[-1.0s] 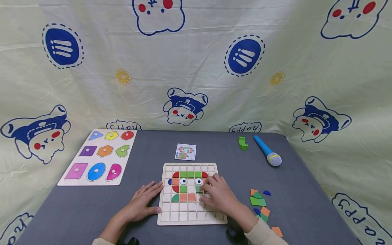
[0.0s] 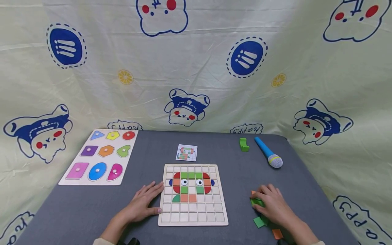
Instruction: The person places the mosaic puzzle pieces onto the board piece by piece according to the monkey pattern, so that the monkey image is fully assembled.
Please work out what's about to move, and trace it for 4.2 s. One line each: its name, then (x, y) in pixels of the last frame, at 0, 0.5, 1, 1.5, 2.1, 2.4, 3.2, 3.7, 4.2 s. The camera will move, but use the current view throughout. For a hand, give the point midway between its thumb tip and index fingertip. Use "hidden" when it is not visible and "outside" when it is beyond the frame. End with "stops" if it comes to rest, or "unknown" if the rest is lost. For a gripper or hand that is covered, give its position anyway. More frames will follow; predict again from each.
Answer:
bright green square tile: (255, 202) (256, 202) (253, 202) (224, 200) (183, 205) (178, 206) stops
right hand: (257, 202) (262, 203) (259, 203) (232, 200) (192, 204) (187, 204) (183, 205) (190, 202) (217, 193)

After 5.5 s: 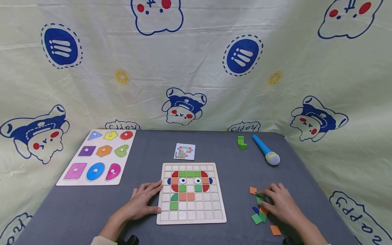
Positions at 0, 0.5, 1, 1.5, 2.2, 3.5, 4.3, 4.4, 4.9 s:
teal green square tile: (260, 201) (260, 200) (260, 200) (253, 198) (196, 204) (182, 205) stops
right hand: (263, 199) (263, 200) (264, 200) (258, 198) (203, 203) (191, 203) (225, 189) (232, 188) (256, 189)

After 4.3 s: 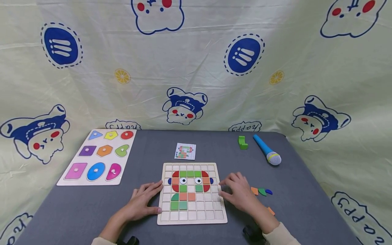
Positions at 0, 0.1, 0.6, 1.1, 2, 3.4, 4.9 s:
orange square tile: (255, 191) (255, 191) (254, 191) (254, 191) (246, 191) (191, 205) (192, 205)
right hand: (225, 189) (233, 188) (257, 189) (260, 193) (253, 192) (202, 203) (238, 199)

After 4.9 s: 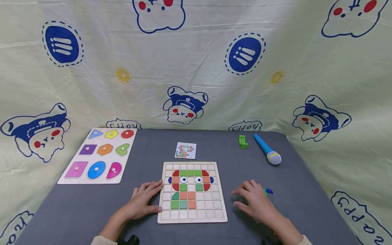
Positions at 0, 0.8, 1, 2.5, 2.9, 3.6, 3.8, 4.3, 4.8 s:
orange square tile: hidden (269, 212) (269, 212) (214, 206) (185, 212) (175, 214) stops
right hand: (239, 198) (272, 210) (274, 210) (221, 206) (194, 211) (184, 212) (183, 212) (183, 212) (202, 207)

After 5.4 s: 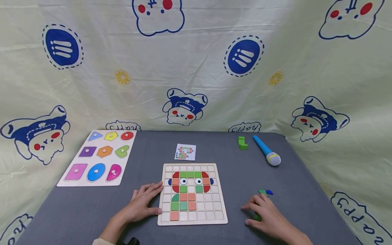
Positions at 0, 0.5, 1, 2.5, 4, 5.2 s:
teal green square tile: (257, 218) (257, 218) (258, 220) (192, 215) (183, 215) (184, 215)
right hand: (248, 214) (260, 217) (262, 217) (200, 214) (192, 213) (267, 221)

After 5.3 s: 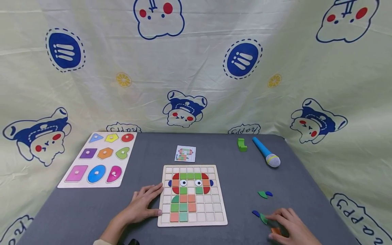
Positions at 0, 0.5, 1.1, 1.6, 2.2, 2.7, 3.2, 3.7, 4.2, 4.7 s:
orange square tile: (276, 231) (277, 233) (275, 232) (244, 219) (203, 217) (193, 217) stops
right hand: (271, 224) (278, 230) (277, 230) (248, 220) (209, 216) (200, 214) (199, 215) (199, 215) (217, 207) (253, 213)

